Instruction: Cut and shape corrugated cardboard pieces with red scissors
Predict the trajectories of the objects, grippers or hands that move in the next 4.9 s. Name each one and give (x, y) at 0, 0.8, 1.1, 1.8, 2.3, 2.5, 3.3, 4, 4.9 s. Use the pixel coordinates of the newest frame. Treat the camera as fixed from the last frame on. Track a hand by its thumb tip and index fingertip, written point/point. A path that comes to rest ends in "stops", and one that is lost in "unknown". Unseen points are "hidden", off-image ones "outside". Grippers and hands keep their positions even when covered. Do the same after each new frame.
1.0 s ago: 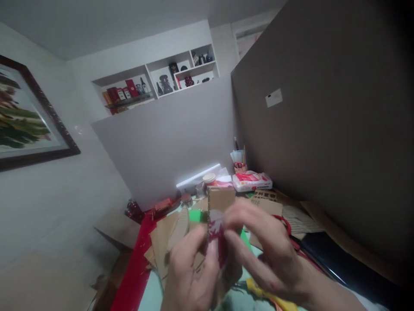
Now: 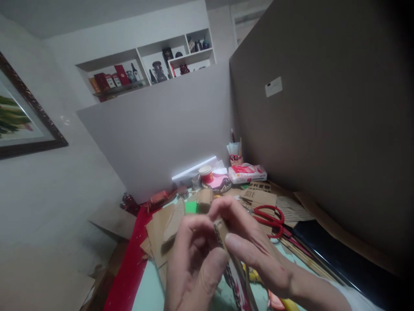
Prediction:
corrugated cardboard piece: (233, 268) (226, 275) (208, 264) (220, 276) (225, 271) (224, 270) (223, 267) (227, 256) (225, 256)
right hand: (221, 237)/(217, 228) (207, 239)/(206, 216) (201, 258)/(219, 253) (209, 253)/(220, 257) (215, 249)/(230, 251) (214, 245)/(228, 246) (219, 229)/(228, 237) (216, 203)/(220, 206) (214, 214)/(218, 218)

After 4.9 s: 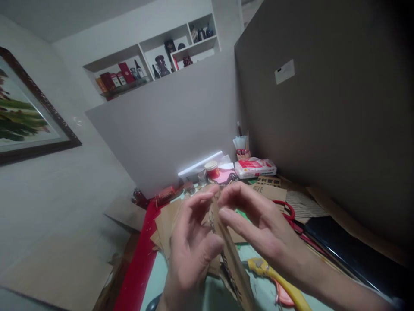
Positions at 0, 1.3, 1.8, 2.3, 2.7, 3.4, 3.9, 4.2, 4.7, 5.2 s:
corrugated cardboard piece: (230, 252) (223, 233) (223, 222) (223, 243) (220, 236) (218, 233) (224, 235) (225, 227) (223, 220) (221, 217)
left hand: (221, 233)/(212, 195) (230, 236)/(221, 229) (220, 231)/(226, 245) (216, 229)/(220, 245) (214, 228)/(220, 246) (214, 228)/(217, 249) (218, 224)/(222, 245) (225, 226)/(225, 246) (224, 230)/(236, 245) (223, 233)/(219, 265)
right hand: (218, 211)/(223, 215) (229, 233)/(248, 252) (230, 237)/(251, 253) (230, 239)/(241, 250) (227, 237)/(239, 247) (231, 239)/(237, 255) (231, 234)/(245, 245) (233, 232)/(246, 244) (229, 239)/(240, 252) (226, 244)/(231, 255)

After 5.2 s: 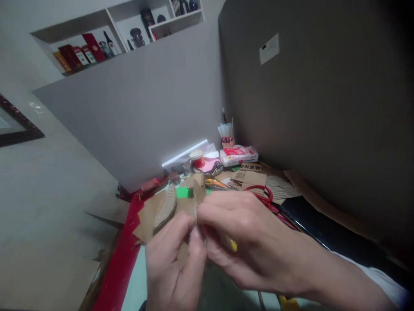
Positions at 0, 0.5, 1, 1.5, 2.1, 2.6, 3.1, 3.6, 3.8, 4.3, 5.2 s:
corrugated cardboard piece: (197, 207) (196, 218) (192, 214) (200, 224) (202, 204) (198, 221) (193, 219) (191, 215) (191, 214) (190, 202) (188, 211)
left hand: (199, 224)/(194, 259) (192, 222)/(196, 252) (192, 224)/(193, 256) (196, 219)/(192, 251) (197, 231)/(207, 254) (191, 223)/(197, 251) (187, 223)/(195, 257) (185, 226)/(196, 231) (188, 221)/(200, 237) (192, 201)/(194, 226) (185, 213)/(195, 233)
right hand: (201, 237)/(207, 248) (206, 229)/(225, 237) (200, 235)/(209, 246) (207, 224)/(228, 236) (210, 237)/(220, 256) (208, 229)/(229, 236) (191, 226)/(214, 235) (196, 221)/(208, 238) (199, 216)/(211, 234) (198, 207)/(206, 220) (202, 202)/(205, 218)

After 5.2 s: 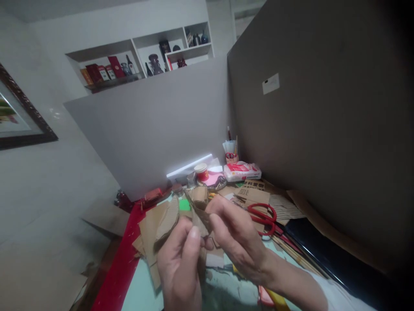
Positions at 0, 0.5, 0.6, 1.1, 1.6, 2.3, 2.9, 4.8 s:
corrugated cardboard piece: (199, 223) (202, 219) (203, 224) (204, 238) (205, 234) (208, 231) (205, 238) (188, 229)
left hand: (196, 224)/(204, 245) (205, 218)/(200, 244) (205, 217)/(200, 245) (203, 219)/(199, 247) (204, 218)/(202, 244) (205, 227)/(202, 256) (203, 221)/(193, 253) (182, 217)/(186, 218)
right hand: (212, 215)/(215, 230) (206, 220)/(219, 233) (205, 221)/(218, 234) (206, 222)/(219, 239) (207, 221)/(218, 240) (209, 220)/(226, 240) (206, 226)/(221, 244) (195, 241)/(214, 238)

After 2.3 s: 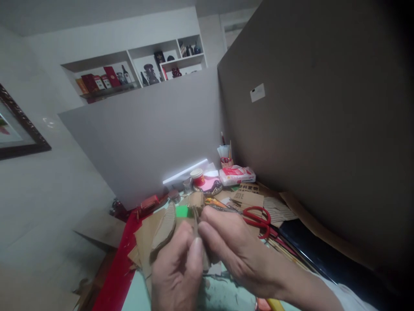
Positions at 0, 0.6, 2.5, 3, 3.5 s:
corrugated cardboard piece: (199, 238) (196, 244) (179, 237) (182, 241) (180, 243)
thin cardboard liner sheet: hidden hidden (198, 228) (209, 222) (216, 220)
left hand: (197, 234)/(195, 263) (195, 227)/(186, 260) (174, 224)/(179, 226) (193, 230)/(193, 219) (163, 233)/(179, 214)
right hand: (200, 226)/(215, 245) (197, 233)/(212, 250) (185, 248)/(205, 244) (201, 223)/(211, 249) (215, 210)/(221, 237)

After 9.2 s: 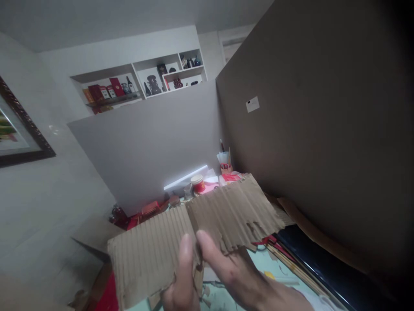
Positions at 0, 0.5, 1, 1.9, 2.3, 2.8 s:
corrugated cardboard piece: (154, 255) (155, 255) (156, 255) (173, 226) (181, 216) (189, 236)
thin cardboard liner sheet: hidden (236, 217) (246, 206) (246, 178) (252, 198) (264, 205)

